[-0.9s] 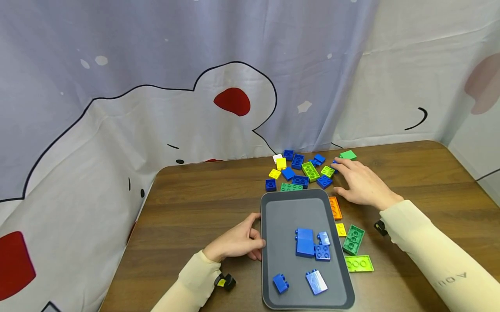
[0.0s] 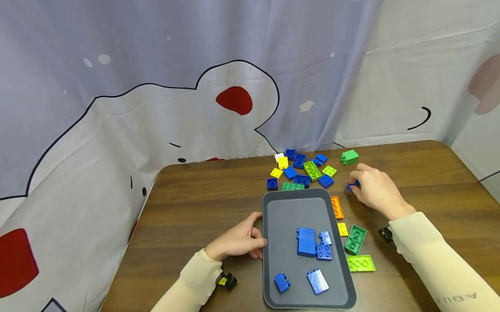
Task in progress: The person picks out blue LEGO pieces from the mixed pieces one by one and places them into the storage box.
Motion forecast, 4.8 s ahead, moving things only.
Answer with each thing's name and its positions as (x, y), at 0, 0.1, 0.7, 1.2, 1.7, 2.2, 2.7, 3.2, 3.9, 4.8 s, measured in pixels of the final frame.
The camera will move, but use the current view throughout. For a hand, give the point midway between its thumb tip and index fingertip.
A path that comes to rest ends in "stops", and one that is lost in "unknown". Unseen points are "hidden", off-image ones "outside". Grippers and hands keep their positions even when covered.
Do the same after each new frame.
blue square studded LEGO brick: (353, 185) (354, 188) (360, 203) (361, 214) (349, 245) (342, 278) (336, 293) stops
right hand: (346, 185) (348, 189) (352, 204) (350, 215) (340, 246) (331, 281) (321, 289) (325, 264) (327, 199) (324, 186)

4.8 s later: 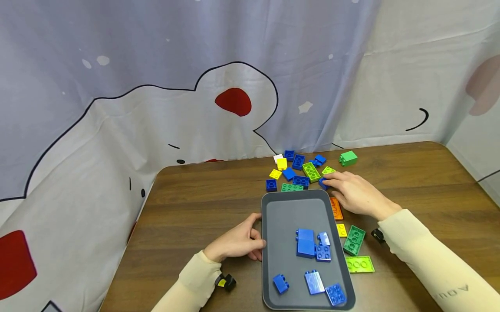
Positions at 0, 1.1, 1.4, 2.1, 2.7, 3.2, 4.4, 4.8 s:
small blue LEGO brick: (324, 184) (359, 201) (363, 208) (346, 235) (332, 272) stops
right hand: (323, 186) (354, 202) (357, 209) (336, 236) (317, 257) (326, 227) (332, 231) (332, 234)

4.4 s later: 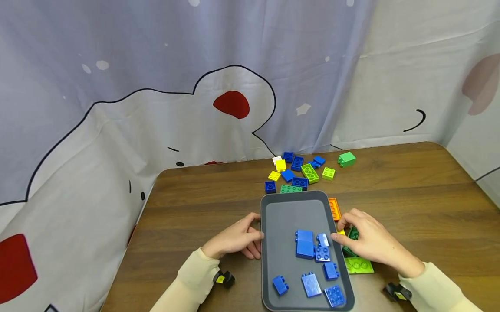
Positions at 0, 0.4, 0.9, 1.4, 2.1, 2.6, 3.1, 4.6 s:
blue square hollow LEGO brick: (270, 187) (270, 187) (270, 187) (272, 187) (260, 183) (270, 204) (283, 228) (279, 262)
left hand: (261, 224) (253, 192) (267, 184) (270, 185) (257, 183) (266, 203) (280, 228) (283, 231)
right hand: (331, 232) (331, 235) (332, 234) (333, 237) (331, 239) (329, 243) stops

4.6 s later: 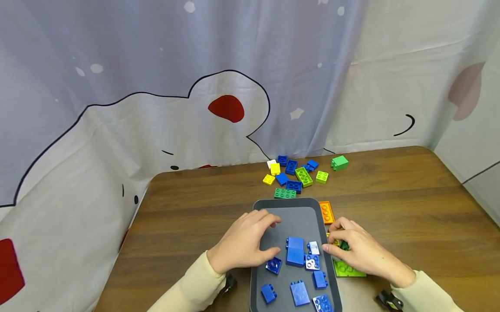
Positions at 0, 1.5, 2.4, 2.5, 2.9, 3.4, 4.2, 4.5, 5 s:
blue rectangular LEGO brick: (294, 186) (294, 186) (299, 187) (299, 187) (288, 182) (276, 213) (281, 273) (283, 285) (283, 282)
left hand: (277, 234) (295, 182) (295, 182) (294, 181) (286, 180) (274, 212) (280, 271) (284, 282) (288, 267)

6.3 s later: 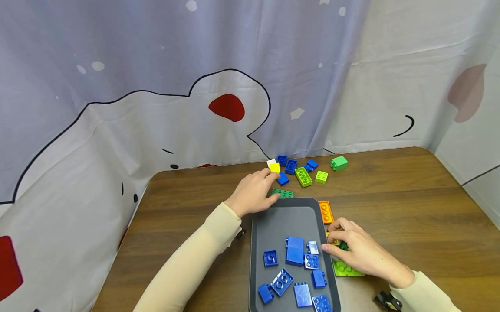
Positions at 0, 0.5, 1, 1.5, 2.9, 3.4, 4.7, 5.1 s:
blue smooth-sided LEGO brick: (283, 179) (283, 179) (283, 179) (286, 181) (275, 200) (271, 221) (268, 244) (268, 244)
left hand: (276, 185) (280, 176) (282, 176) (283, 178) (272, 198) (270, 219) (271, 231) (276, 215)

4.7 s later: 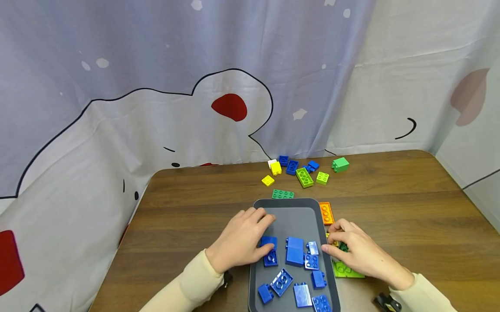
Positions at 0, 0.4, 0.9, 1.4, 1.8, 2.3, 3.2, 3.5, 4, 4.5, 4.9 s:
dark blue rectangular LEGO brick: (292, 167) (292, 167) (292, 167) (292, 167) (292, 167) (294, 169) (282, 182) (280, 177) (279, 197) (274, 217) (279, 230)
left hand: (272, 230) (277, 215) (281, 189) (279, 175) (286, 170) (289, 169) (277, 181) (278, 174) (277, 194) (273, 215) (277, 226)

